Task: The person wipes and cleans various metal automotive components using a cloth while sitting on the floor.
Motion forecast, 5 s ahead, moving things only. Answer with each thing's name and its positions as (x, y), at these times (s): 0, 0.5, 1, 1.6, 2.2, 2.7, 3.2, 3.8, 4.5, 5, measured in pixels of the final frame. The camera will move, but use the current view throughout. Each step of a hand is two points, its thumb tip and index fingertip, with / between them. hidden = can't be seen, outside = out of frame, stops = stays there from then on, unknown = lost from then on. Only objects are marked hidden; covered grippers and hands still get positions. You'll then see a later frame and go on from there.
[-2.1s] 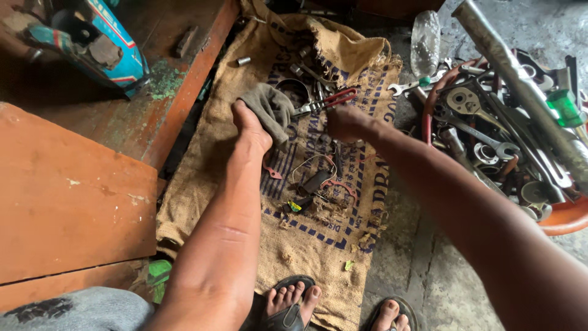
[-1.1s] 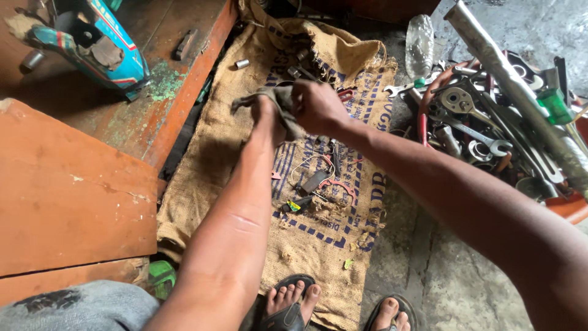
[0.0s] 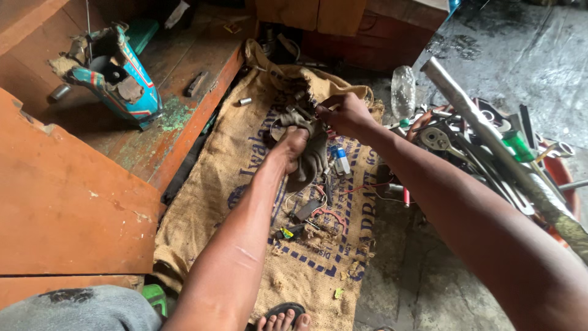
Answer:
grey-green cloth rag: (308, 147) (312, 129) (312, 115) (290, 112) (272, 121) (245, 119) (250, 127) (255, 127) stops
slim metal wrench: (323, 112) (332, 107) (441, 86) hidden hidden hidden hidden hidden hidden hidden
red-handled oil filter wrench: (339, 126) (339, 126) (339, 126) (339, 126) (339, 126) (296, 122) (299, 128) (304, 136) stops
L-shaped metal socket wrench: (308, 108) (308, 108) (308, 108) (308, 108) (308, 108) (308, 108) (308, 108) (308, 108) (306, 108) (308, 120)
left hand: (315, 131)/(321, 135) (309, 112)/(315, 113) (299, 92)/(311, 94) (266, 95)/(283, 89) (245, 107)/(261, 99) (218, 106)/(231, 97) (224, 116)/(237, 106) (230, 117)/(247, 105) (228, 114)/(243, 105) (232, 113)/(250, 102)
right hand: (316, 111)/(320, 108) (339, 97)/(335, 102) (454, 82)/(451, 85) (530, 104)/(524, 110) (346, 140)/(340, 140) (309, 139)/(306, 144) (324, 128)/(326, 131) (323, 116)/(327, 120) (317, 119)/(323, 119) (320, 134)/(326, 135)

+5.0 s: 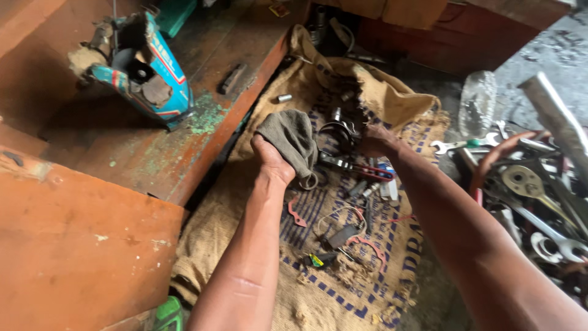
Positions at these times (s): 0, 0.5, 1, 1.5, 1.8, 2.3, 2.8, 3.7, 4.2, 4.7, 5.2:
grey-green cloth rag: (290, 140) (317, 144) (365, 184) (347, 160) (348, 173) (361, 164) (364, 159) (373, 135) (368, 153) (369, 155) (360, 138)
L-shaped metal socket wrench: (349, 129) (362, 131) (382, 136) (379, 153) (378, 161) (382, 147) (387, 131) (414, 117) (389, 121) (405, 122) (402, 117)
left hand: (266, 124)/(287, 113) (293, 124)/(315, 119) (363, 152)/(377, 167) (329, 133)/(341, 144) (332, 134)/(344, 149) (361, 158)/(358, 155) (363, 157)/(367, 155) (352, 160)/(349, 163) (347, 165)/(349, 162) (342, 158)/(361, 153) (333, 160)/(344, 160)
right hand: (361, 145)/(367, 147) (374, 186)/(380, 183) (379, 162)/(386, 155) (372, 191)/(386, 200) (378, 172)/(388, 183) (386, 153)/(377, 158) (377, 137)/(378, 134) (404, 113)/(409, 111) (381, 130)/(382, 129) (383, 136)/(388, 140) (395, 128)/(390, 121)

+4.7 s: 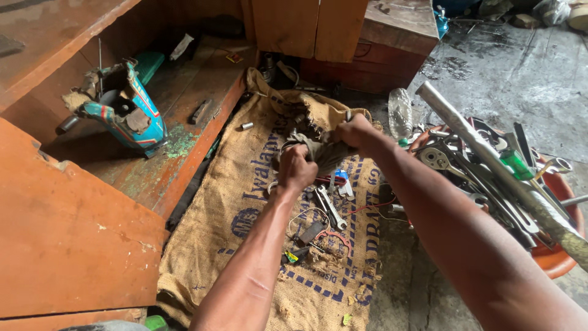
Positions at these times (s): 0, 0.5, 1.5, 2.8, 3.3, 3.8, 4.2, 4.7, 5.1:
grey-green cloth rag: (322, 152) (312, 139) (301, 154) (291, 166) (282, 150) (285, 152) (290, 156) (302, 151) (292, 146)
L-shaped metal socket wrench: (344, 121) (340, 118) (313, 129) (305, 150) (304, 144) (301, 138) (299, 136) (331, 132) (315, 147)
left hand: (301, 158)/(315, 151) (294, 160)/(302, 159) (298, 151)/(306, 143) (275, 142)/(276, 143) (265, 138)/(271, 138) (263, 141)/(273, 137) (271, 135)/(279, 132) (287, 130)/(303, 135) (280, 128)/(294, 134)
right hand: (329, 135)/(334, 138) (337, 127)/(332, 122) (315, 126)/(322, 127) (307, 152)/(313, 152) (306, 148)/(309, 143) (316, 132)/(324, 131) (320, 125)/(330, 125) (320, 139)/(329, 135) (306, 169)/(302, 162)

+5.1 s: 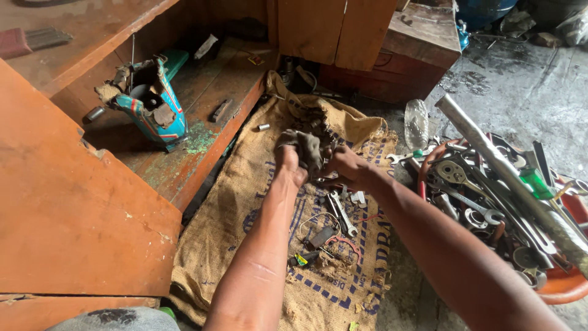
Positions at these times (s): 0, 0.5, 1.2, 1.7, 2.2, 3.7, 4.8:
grey-green cloth rag: (306, 150) (309, 154) (293, 145) (311, 157) (307, 159) (330, 163) (303, 145)
L-shaped metal socket wrench: (329, 152) (329, 136) (315, 142) (328, 141) (319, 142) (373, 123) (514, 193)
left hand: (295, 132)/(309, 138) (267, 131)/(287, 139) (273, 131)/(288, 136) (291, 144)/(302, 147) (298, 140)/(308, 142) (318, 128)/(338, 149) (291, 131)/(301, 131)
right hand: (319, 173)/(315, 166) (319, 151)/(327, 147) (306, 164)/(305, 159) (322, 139)/(334, 150) (313, 153)/(317, 144) (374, 137)/(366, 114) (322, 127)/(321, 133)

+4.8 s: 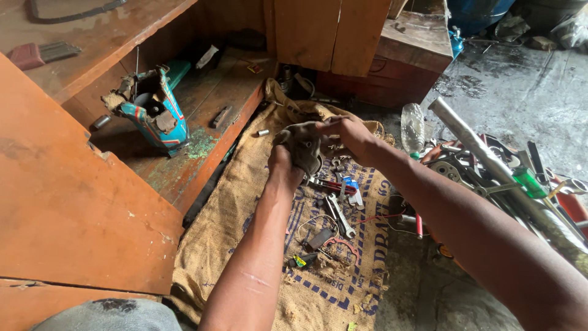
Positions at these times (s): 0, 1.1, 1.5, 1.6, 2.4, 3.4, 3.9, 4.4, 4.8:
grey-green cloth rag: (303, 145) (300, 156) (295, 153) (294, 147) (307, 149) (308, 158) (304, 161) (303, 161) (296, 154)
small metal socket wrench: (311, 143) (305, 139) (301, 139) (298, 141) (335, 127) hidden hidden hidden hidden
left hand: (291, 132)/(301, 131) (280, 141)/(284, 138) (286, 139)/(287, 135) (295, 142)/(296, 135) (289, 131)/(291, 126) (287, 136)/(297, 130) (286, 140)/(299, 133) (284, 137)/(295, 134) (275, 146)/(284, 133)
right hand: (321, 127)/(320, 133) (306, 146)/(317, 114) (308, 141)/(312, 150) (304, 138)/(306, 147) (329, 135)/(330, 129) (456, 161)/(469, 159) (477, 172)/(484, 171) (461, 184)/(476, 176) (381, 168)/(394, 168)

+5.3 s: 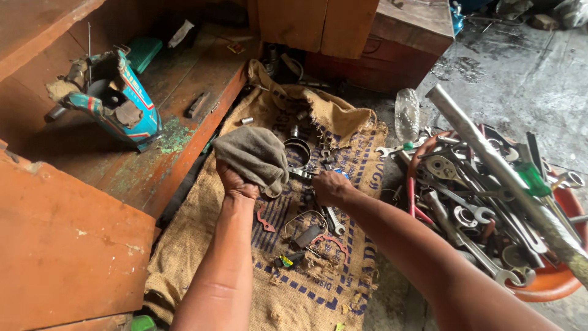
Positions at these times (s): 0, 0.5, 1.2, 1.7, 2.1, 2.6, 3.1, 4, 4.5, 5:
grey-green cloth rag: (254, 156) (273, 163) (307, 170) (304, 176) (306, 170) (273, 156) (287, 166) (296, 154) (299, 137) (304, 161)
silver open-ended spanner: (333, 217) (327, 186) (318, 147) (334, 120) (321, 128) (295, 149) (308, 134) (335, 129) (318, 141) (310, 141)
left hand: (227, 143)/(241, 134) (258, 146)/(274, 147) (307, 161)/(314, 159) (290, 159)/(296, 153) (299, 149)/(305, 149) (266, 146)/(271, 142) (283, 143)/(287, 140) (289, 131)/(301, 137) (301, 136)/(298, 133) (296, 125)/(300, 129)
right hand: (324, 190)/(326, 193) (329, 159)/(329, 160) (328, 124)/(330, 126) (362, 92)/(360, 98) (341, 104)/(343, 106) (312, 155)/(312, 156) (328, 117)/(327, 118) (332, 144)/(321, 128) (317, 158)/(312, 149) (309, 153)/(303, 142)

